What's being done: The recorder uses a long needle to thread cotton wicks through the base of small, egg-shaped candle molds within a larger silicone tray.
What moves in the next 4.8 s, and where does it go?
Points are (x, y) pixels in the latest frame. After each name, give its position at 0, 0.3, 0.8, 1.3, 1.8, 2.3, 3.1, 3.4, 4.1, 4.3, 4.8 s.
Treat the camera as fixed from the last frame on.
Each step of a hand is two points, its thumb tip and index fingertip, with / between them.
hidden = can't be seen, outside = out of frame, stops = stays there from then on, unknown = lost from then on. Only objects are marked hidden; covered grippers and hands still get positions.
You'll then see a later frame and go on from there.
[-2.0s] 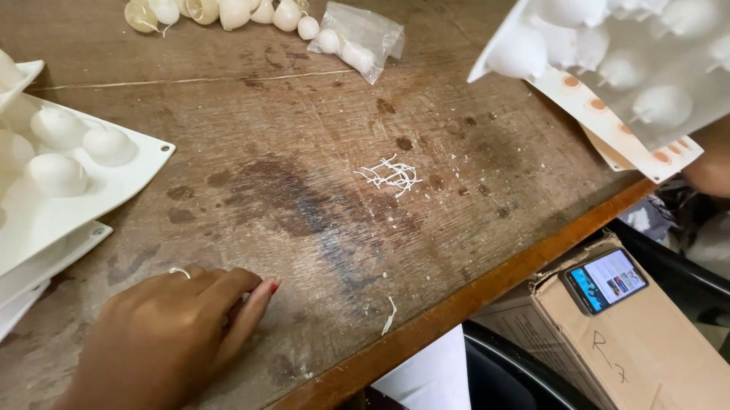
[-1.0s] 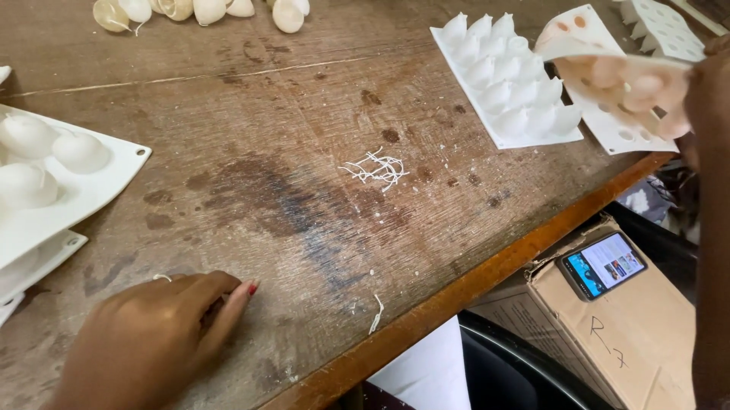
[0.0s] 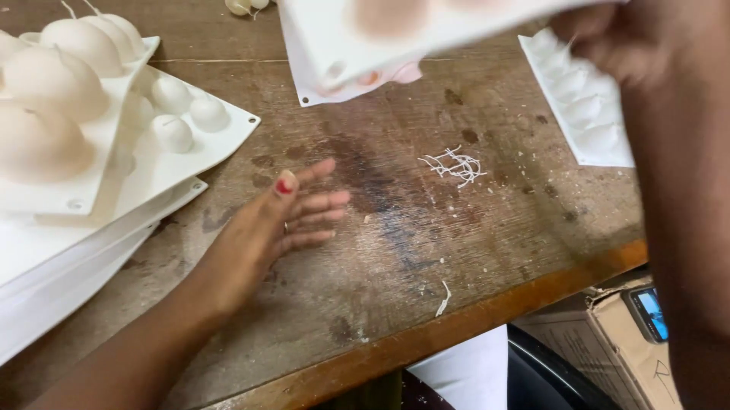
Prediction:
white silicone tray with pink egg-shaped molds: (394, 34) (343, 142) (329, 175) (324, 180) stops
long metal needle: hidden hidden hidden (473, 107) (382, 207) (389, 212) (369, 217) (373, 213) (392, 197) (393, 194) (451, 155)
bunch of white cotton wicks: (454, 167) (454, 167) (454, 167) (454, 167) (454, 167) (454, 167) (454, 167) (480, 166) (466, 169) (468, 165) (485, 167)
left hand: (290, 178)/(328, 167) (264, 182)/(271, 172) (222, 232)/(222, 210) (310, 209)/(301, 178) (344, 220)/(363, 195) (377, 231)/(366, 226) (370, 221)/(371, 206) (372, 222)/(377, 196) (387, 214)/(401, 197) (389, 210)/(403, 193) (468, 165)/(455, 160)
right hand: outside/(518, 9) (421, 164)/(416, 177) (459, 174)/(460, 147) (475, 126)/(449, 128) (399, 220)/(387, 222) (411, 211)/(401, 205) (451, 177)/(445, 165) (459, 171)/(453, 164) (466, 167)/(457, 154) (473, 159)/(468, 151) (495, 153)/(482, 146)

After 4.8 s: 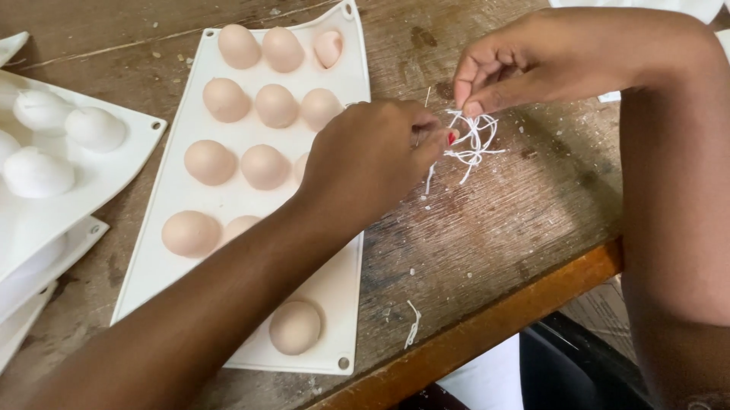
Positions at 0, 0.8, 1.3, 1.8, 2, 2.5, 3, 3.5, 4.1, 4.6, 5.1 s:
long metal needle: (422, 128) (409, 135) (317, 159) (301, 213) (298, 216) (280, 200) (290, 215) (287, 206) (306, 216) (325, 217) (329, 217)
bunch of white cotton wicks: (470, 139) (458, 153) stops
short white cotton wick: hidden (441, 120) (367, 146) (339, 193) (335, 191) (336, 178) (326, 191) (325, 193) (360, 155) (352, 167) (351, 169)
left hand: (445, 140)/(430, 133) (419, 144)/(409, 143) (346, 203)/(332, 155) (315, 224)/(311, 193) (310, 220)/(304, 195) (289, 226)/(294, 179) (304, 219)/(301, 196) (310, 233)/(305, 188) (307, 230)/(319, 196) (323, 234)/(317, 194) (327, 238)/(324, 199)
right hand: (485, 113)/(467, 104) (460, 132)/(431, 107) (388, 154)/(379, 144) (366, 195)/(355, 189) (357, 195)/(346, 193) (358, 184)/(354, 184) (345, 199)/(339, 191) (351, 193)/(349, 188) (376, 158)/(386, 163) (371, 173)/(389, 162) (368, 174)/(383, 161)

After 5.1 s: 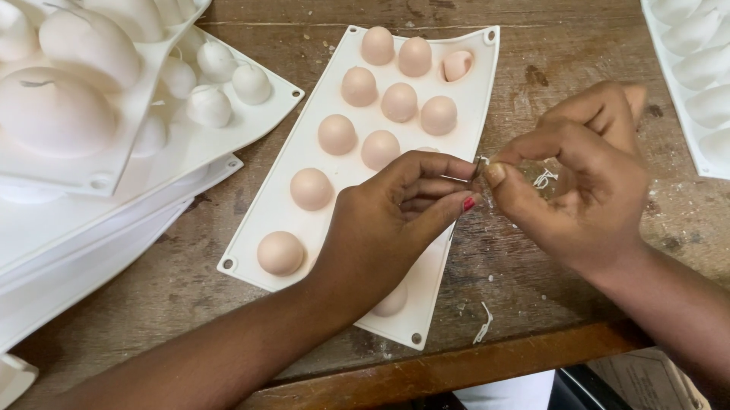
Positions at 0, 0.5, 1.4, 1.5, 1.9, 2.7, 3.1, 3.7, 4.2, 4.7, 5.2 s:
long metal needle: (469, 191) (463, 195) (456, 200) (455, 194) (437, 170) (429, 179) (446, 168) (449, 183) (453, 185) stops
short white cotton wick: (484, 161) (484, 159) (483, 165) (475, 166) (477, 156) (463, 163) (473, 161) (495, 141) (483, 142) (482, 144) (476, 145)
left hand: (466, 207)/(463, 177) (467, 207)/(465, 176) (461, 201)/(466, 173) (458, 196)/(464, 172) (442, 178)/(452, 148) (448, 173)/(448, 162) (458, 180)/(464, 150) (449, 183)/(454, 151) (455, 191)/(455, 159) (455, 191)/(458, 160) (458, 194)/(463, 166)
right hand: (500, 167)/(514, 161) (495, 167)/(504, 156) (499, 159)/(500, 160) (489, 167)/(490, 162) (490, 168)/(493, 162) (473, 175)/(464, 170) (483, 169)/(480, 166) (509, 145)/(521, 149) (504, 147)/(523, 144) (496, 146)/(517, 146) (483, 155)/(493, 136)

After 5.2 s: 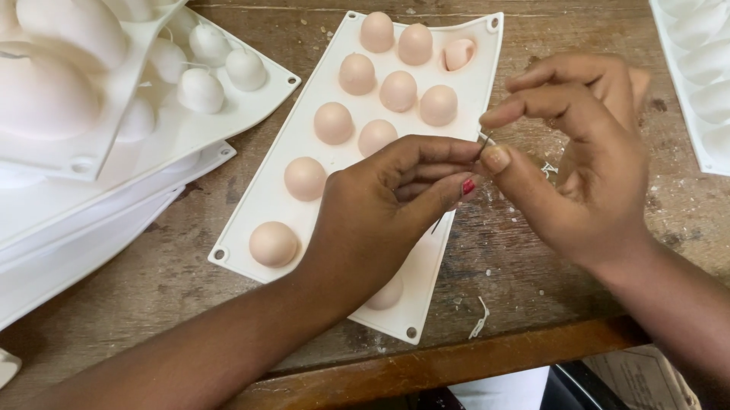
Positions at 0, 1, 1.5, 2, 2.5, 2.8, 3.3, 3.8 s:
white silicone tray with pink egg-shaped molds: (376, 146) (376, 146) (387, 156) (432, 119) (421, 108) (423, 107) (417, 111) (430, 115)
long metal needle: (462, 182) (466, 135) (598, 80) (463, 71) (406, 131) (388, 141) (371, 149) (359, 158)
short white cotton wick: (486, 138) (484, 149) (483, 154) hidden hidden hidden hidden hidden
left hand: (467, 189)/(473, 159) (407, 159)/(401, 145) (283, 268)/(261, 222) (333, 168)/(319, 97) (307, 127)/(301, 85) (308, 133)/(303, 99) (336, 147)/(306, 98) (350, 163)/(340, 121)
right hand: (493, 148)/(504, 129) (509, 179)/(512, 178) (641, 85)/(631, 72) (473, 77)/(442, 59) (423, 152)/(406, 139) (415, 161)/(413, 152) (397, 167)/(396, 157) (375, 170)/(377, 160)

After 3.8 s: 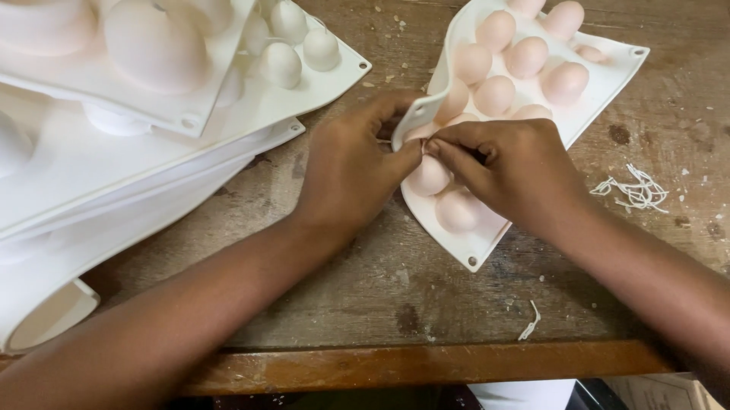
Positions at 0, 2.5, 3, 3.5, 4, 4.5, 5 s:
long metal needle: (422, 141) (531, 140) (522, 157) (616, 143) (626, 156) (610, 151) (614, 140)
bunch of white cotton wicks: (636, 190) (636, 190) (636, 190) (657, 176) (685, 174) (637, 305) (637, 305)
short white cotton wick: hidden hidden hidden hidden (652, 161) (624, 160) (634, 152)
left hand: (418, 142)/(413, 102) (515, 170)/(527, 137) (522, 154)/(526, 113) (614, 166)/(615, 153) (638, 171)/(624, 167) (622, 164)/(604, 159) (620, 173)/(610, 153)
right hand: (438, 153)/(438, 145) (585, 108)/(574, 113) (667, 147)/(654, 132) (677, 176)/(658, 170) (689, 170)/(662, 154) (653, 174)/(621, 154) (667, 161)/(644, 149)

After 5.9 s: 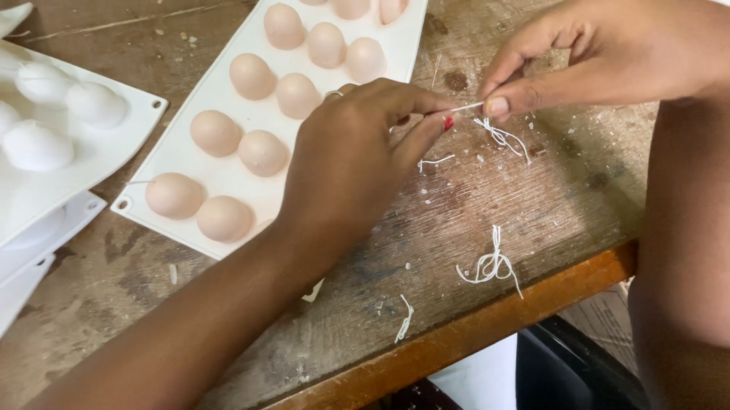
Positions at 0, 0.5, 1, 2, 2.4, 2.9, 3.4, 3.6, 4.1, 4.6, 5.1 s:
long metal needle: (429, 102) (275, 187) (212, 195) (226, 224) (248, 220) (274, 232) (278, 233) (275, 234) (275, 239) (237, 239) (224, 221)
short white cotton wick: (465, 107) (386, 136) (298, 168) (281, 206) (295, 192) (310, 167) (315, 172) (317, 167) (315, 170) (283, 205) (282, 205)
left hand: (448, 129)/(437, 117) (297, 224)/(277, 211) (248, 226)/(229, 182) (241, 244)/(250, 208) (251, 229)/(265, 207) (271, 241)/(275, 200) (276, 244)/(282, 206) (277, 243)/(279, 208) (276, 247)/(280, 204) (242, 242)/(257, 205) (236, 243)/(256, 218)
right hand: (504, 110)/(481, 105) (334, 212)/(316, 185) (315, 173)/(309, 165) (311, 200)/(305, 197) (324, 193)/(325, 192) (330, 170)/(346, 164) (330, 173)/(350, 164) (330, 167)/(353, 165) (328, 172)/(349, 172) (313, 195)/(315, 191) (322, 202)/(324, 189)

